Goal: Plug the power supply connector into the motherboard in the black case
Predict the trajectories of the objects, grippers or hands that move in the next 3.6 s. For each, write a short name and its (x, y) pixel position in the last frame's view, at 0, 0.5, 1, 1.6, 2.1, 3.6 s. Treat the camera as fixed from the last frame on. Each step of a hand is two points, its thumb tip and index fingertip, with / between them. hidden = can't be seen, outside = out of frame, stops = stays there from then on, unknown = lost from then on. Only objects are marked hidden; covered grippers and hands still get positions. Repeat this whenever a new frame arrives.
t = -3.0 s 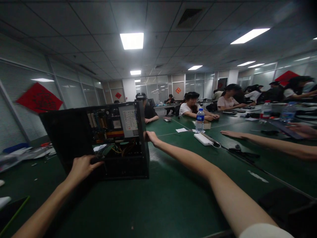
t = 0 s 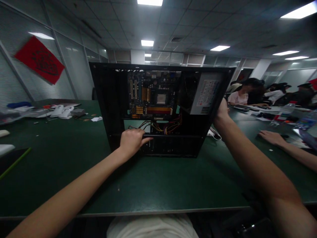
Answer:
power supply connector with multicolored wires: (163, 130) (160, 129) (157, 127) (156, 118) (166, 112) (169, 106)
left hand: (151, 139)/(142, 138) (155, 132)/(151, 133) (147, 122)/(146, 123) (149, 110)/(147, 117) (160, 135)/(169, 117) (165, 120)/(173, 97)

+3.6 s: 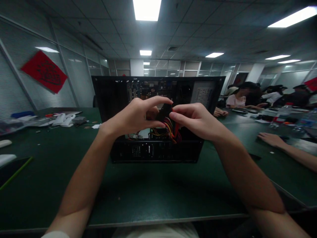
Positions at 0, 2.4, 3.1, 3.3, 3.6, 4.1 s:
power supply connector with multicolored wires: (166, 112) (156, 123) stops
left hand: (163, 126)/(171, 104) (153, 125)/(154, 127) stops
right hand: (166, 117)/(170, 125) (159, 125)/(159, 125) stops

